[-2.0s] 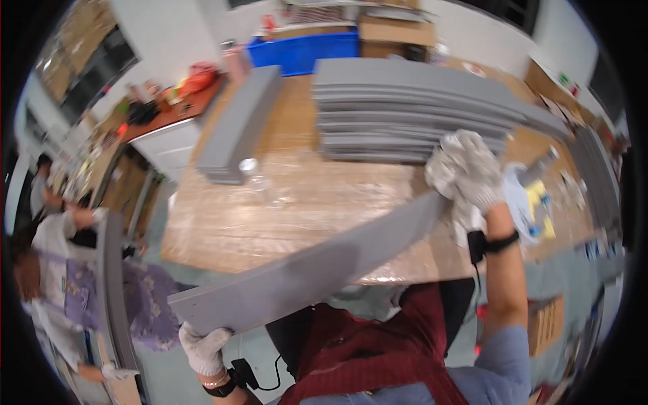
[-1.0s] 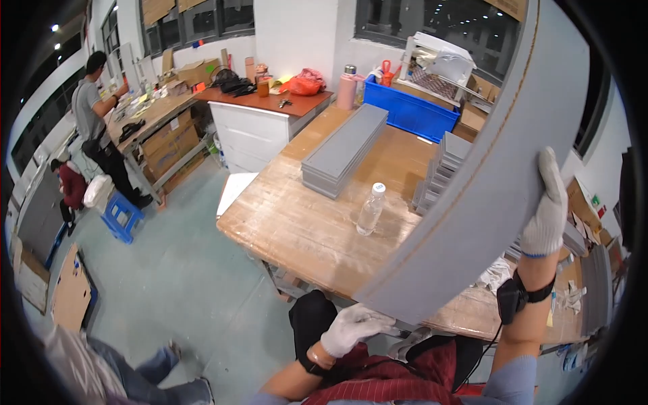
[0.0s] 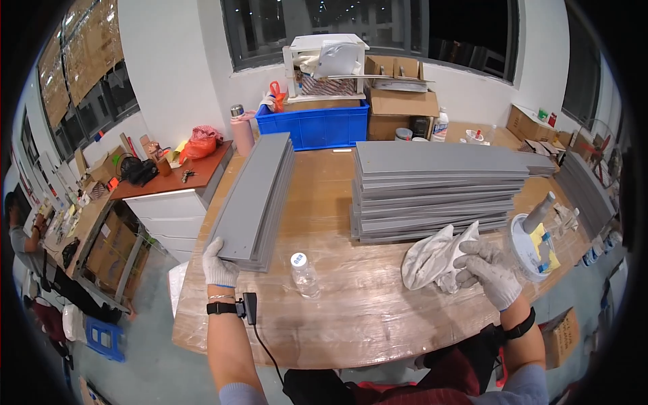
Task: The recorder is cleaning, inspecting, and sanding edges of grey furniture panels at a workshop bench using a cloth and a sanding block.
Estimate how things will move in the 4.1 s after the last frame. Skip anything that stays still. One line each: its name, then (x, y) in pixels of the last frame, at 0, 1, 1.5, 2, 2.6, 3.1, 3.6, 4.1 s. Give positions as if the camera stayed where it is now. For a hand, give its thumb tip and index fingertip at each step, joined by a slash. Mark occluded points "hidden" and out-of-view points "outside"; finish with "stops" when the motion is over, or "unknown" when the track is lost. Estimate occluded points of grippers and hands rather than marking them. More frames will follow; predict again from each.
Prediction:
long grey furniture panel: (443, 158) (443, 158) (443, 158) (452, 157) (488, 183) (480, 279) (469, 317) (442, 326)
thin metal scraper blade: hidden (506, 283) (508, 283) (509, 287) (506, 284) (508, 283) (503, 286) (517, 297)
left hand: (220, 239)/(222, 229) (341, 167)/(331, 150) (360, 159)/(344, 154) (363, 164)/(355, 168) (420, 207)/(419, 222) (335, 359)/(325, 325) (323, 404)/(337, 371) (325, 376)/(323, 356)
right hand: (469, 261)/(464, 248) (516, 278)/(516, 276) (512, 292)/(511, 292) (520, 304)/(518, 302) (523, 296)/(520, 297) (509, 298)/(509, 299) (507, 293)/(509, 294) (519, 301)/(519, 302)

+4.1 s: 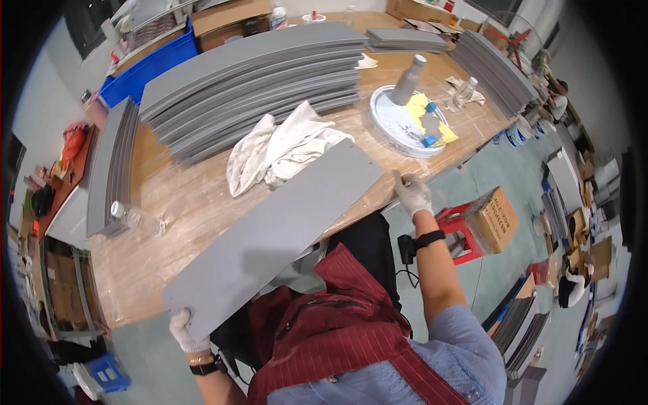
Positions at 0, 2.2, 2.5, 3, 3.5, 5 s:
long grey furniture panel: (275, 231) (298, 200) (296, 199) (294, 191) (302, 174) (322, 162)
left hand: (183, 313)/(179, 292) (187, 267)/(202, 239) (188, 260)/(209, 236) (188, 259)/(208, 236) (236, 258)/(237, 252) (246, 278)/(243, 256)
right hand: (399, 181)/(401, 182) (303, 193)/(301, 184) (253, 251)/(243, 242) (229, 263)/(217, 254) (217, 237)/(206, 223) (210, 229)/(192, 216)

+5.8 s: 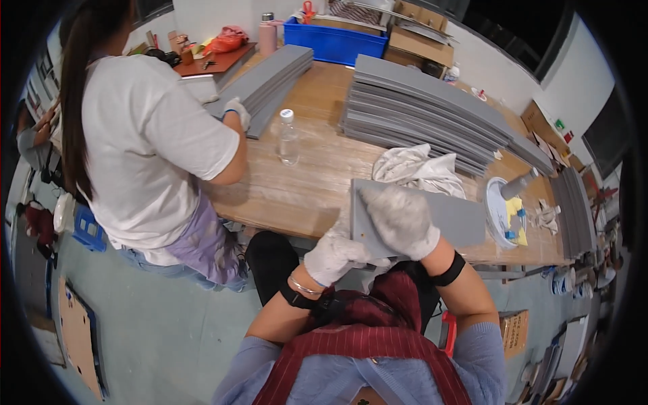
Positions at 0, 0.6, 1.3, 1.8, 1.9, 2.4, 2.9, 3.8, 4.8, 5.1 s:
long grey furniture panel: (435, 216) (441, 217) (422, 204) (422, 205) (421, 204) (419, 202) (418, 202) (424, 202) (412, 204) (409, 205)
thin metal scraper blade: hidden (369, 195) (356, 212) (360, 196) (359, 191) (354, 198) (354, 210) (364, 187) (353, 213) (355, 229)
left hand: (368, 252)/(369, 195) (360, 239)/(373, 194) (310, 194)/(357, 189) (359, 223)/(354, 197) (361, 224)/(355, 199) (364, 225)/(356, 201) (364, 227)/(356, 201) (367, 231)/(357, 202) (320, 202)/(354, 203) (309, 199)/(353, 201)
right hand: (376, 206)/(366, 189) (379, 206)/(369, 187) (371, 225)/(360, 214) (368, 204)/(364, 192) (366, 202)/(362, 190) (367, 204)/(360, 193) (368, 215)/(360, 203) (373, 203)/(365, 189) (364, 222)/(356, 215) (367, 236)/(361, 230)

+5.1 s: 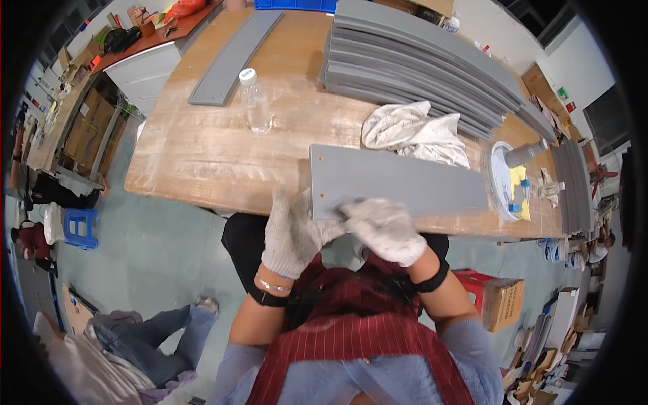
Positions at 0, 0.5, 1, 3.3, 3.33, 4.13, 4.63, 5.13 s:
long grey furniture panel: (405, 184) (390, 187) (373, 178) (379, 193) (382, 192) (383, 192) (399, 194) (381, 189)
left hand: (272, 185)/(333, 177) (270, 197)/(321, 199) (269, 194)/(320, 198) (275, 175)/(277, 178) (276, 174)/(279, 178) (258, 178)/(279, 173) (263, 191)/(308, 182) (264, 184)/(311, 173)
right hand: (351, 222)/(344, 214) (329, 250)/(320, 238) (315, 232)/(304, 223) (471, 183)/(468, 184) (471, 181)/(467, 182) (437, 201)/(437, 195) (364, 202)/(361, 190) (366, 190)/(365, 175)

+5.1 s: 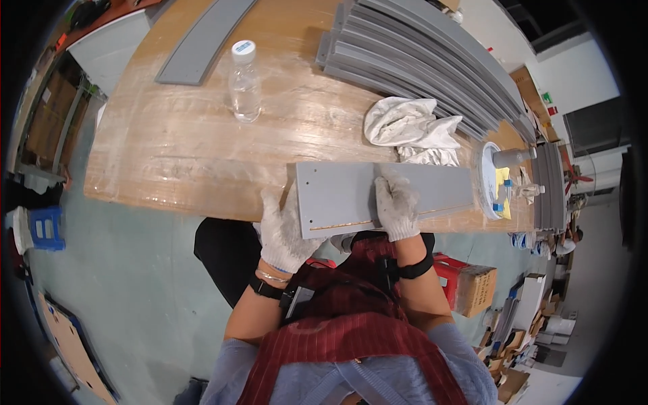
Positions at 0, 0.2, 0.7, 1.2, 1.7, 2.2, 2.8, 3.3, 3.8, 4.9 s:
long grey furniture panel: (390, 194) (393, 192) (399, 191) (402, 188) (404, 187) (397, 187) (379, 190) (417, 192) (420, 196) (396, 188)
left hand: (259, 186)/(313, 172) (257, 185)/(308, 169) (253, 186)/(308, 168) (254, 181)/(312, 169) (257, 182)/(312, 167) (256, 182)/(312, 170) (250, 187)/(267, 176) (292, 176)/(305, 167) (304, 184)/(313, 169) (305, 198)/(303, 175)
right hand: (369, 191)/(367, 174) (322, 235)/(308, 213) (323, 186)/(313, 172) (324, 180)/(314, 168) (322, 189)/(313, 175) (319, 203)/(304, 193) (389, 236)/(381, 226) (444, 382)/(443, 379) (438, 389)/(438, 387) (499, 323)/(497, 319)

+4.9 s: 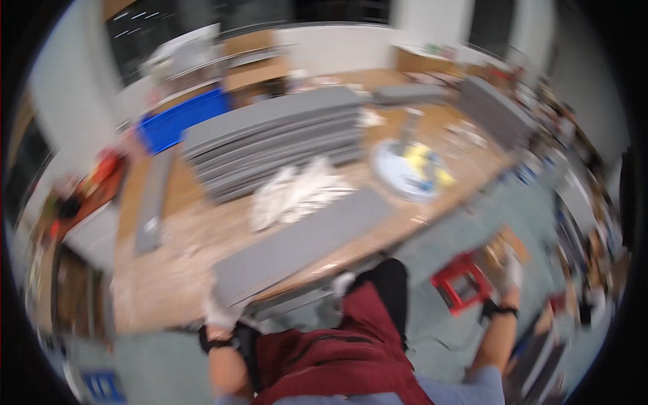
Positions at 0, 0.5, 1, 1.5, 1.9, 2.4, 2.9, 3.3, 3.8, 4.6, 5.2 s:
long grey furniture panel: (304, 243) (300, 238) (288, 238) (297, 240) stops
thin metal scraper blade: hidden (499, 310) (495, 290) (488, 264) (490, 254) (492, 239) hidden hidden hidden hidden hidden
left hand: (235, 287)/(235, 275) (227, 287)/(222, 267) (218, 285)/(199, 268) (188, 276)/(195, 269) (196, 285)/(203, 280) (205, 281)/(212, 278) (205, 297)/(217, 288) (156, 317)/(164, 315) (147, 308)/(152, 305) (105, 251)/(111, 251) (92, 238)/(107, 235)
right hand: (513, 260)/(507, 258) (496, 309)/(498, 307) (492, 327)/(495, 326) (483, 268)/(484, 264) (472, 255)/(471, 244) (491, 247)/(491, 233) (321, 164)/(325, 141) (166, 158)/(183, 140) (125, 164)/(140, 149) (171, 130)/(177, 114) (93, 242)/(100, 232)

